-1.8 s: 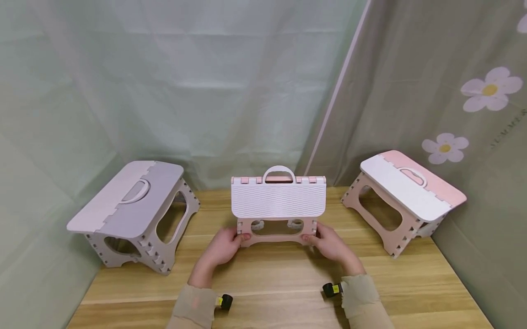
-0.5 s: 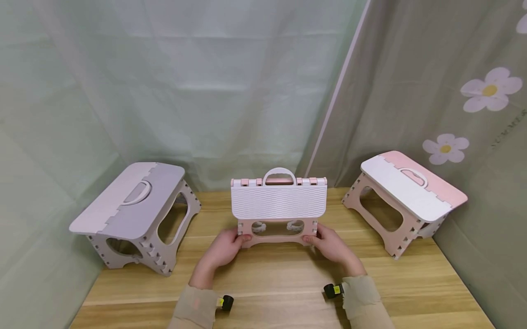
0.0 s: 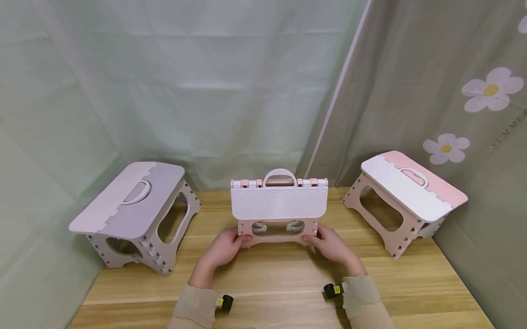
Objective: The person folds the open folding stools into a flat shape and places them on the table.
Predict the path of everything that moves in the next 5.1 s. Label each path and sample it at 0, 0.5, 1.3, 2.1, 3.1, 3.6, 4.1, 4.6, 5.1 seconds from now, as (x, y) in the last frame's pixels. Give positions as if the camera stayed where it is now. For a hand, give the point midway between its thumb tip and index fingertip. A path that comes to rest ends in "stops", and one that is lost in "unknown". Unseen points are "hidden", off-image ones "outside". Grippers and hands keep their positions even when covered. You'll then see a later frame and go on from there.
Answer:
pink and white folding stool: (279, 212) (279, 213) (279, 212) (280, 213) (276, 200) (275, 208) stops
right hand: (295, 234) (294, 235) (297, 228) (299, 234) (301, 236) (302, 244) stops

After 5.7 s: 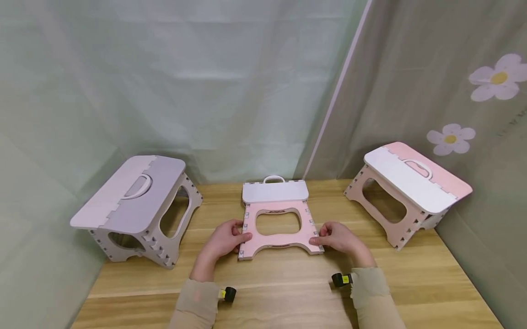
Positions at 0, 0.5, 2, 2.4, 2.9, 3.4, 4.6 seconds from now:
pink and white folding stool: (405, 191) (405, 191) (406, 193) (400, 193) (390, 198) (384, 200) (378, 204)
left hand: (237, 230) (227, 213) (227, 207) (241, 208) (270, 214) (304, 221) (337, 236)
right hand: (308, 240) (347, 216) (412, 217) (411, 219) (408, 215) (406, 210) (396, 214)

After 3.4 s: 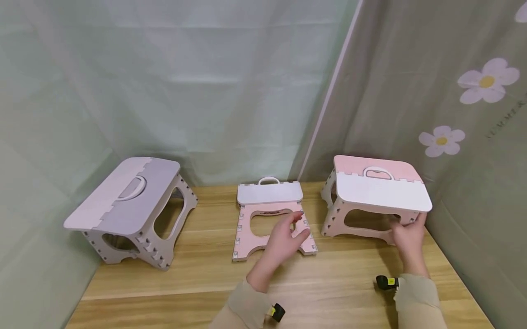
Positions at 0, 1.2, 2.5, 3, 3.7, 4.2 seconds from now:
left hand: (298, 221) (330, 236) (325, 239) stops
right hand: (398, 210) (389, 214) (381, 232) stops

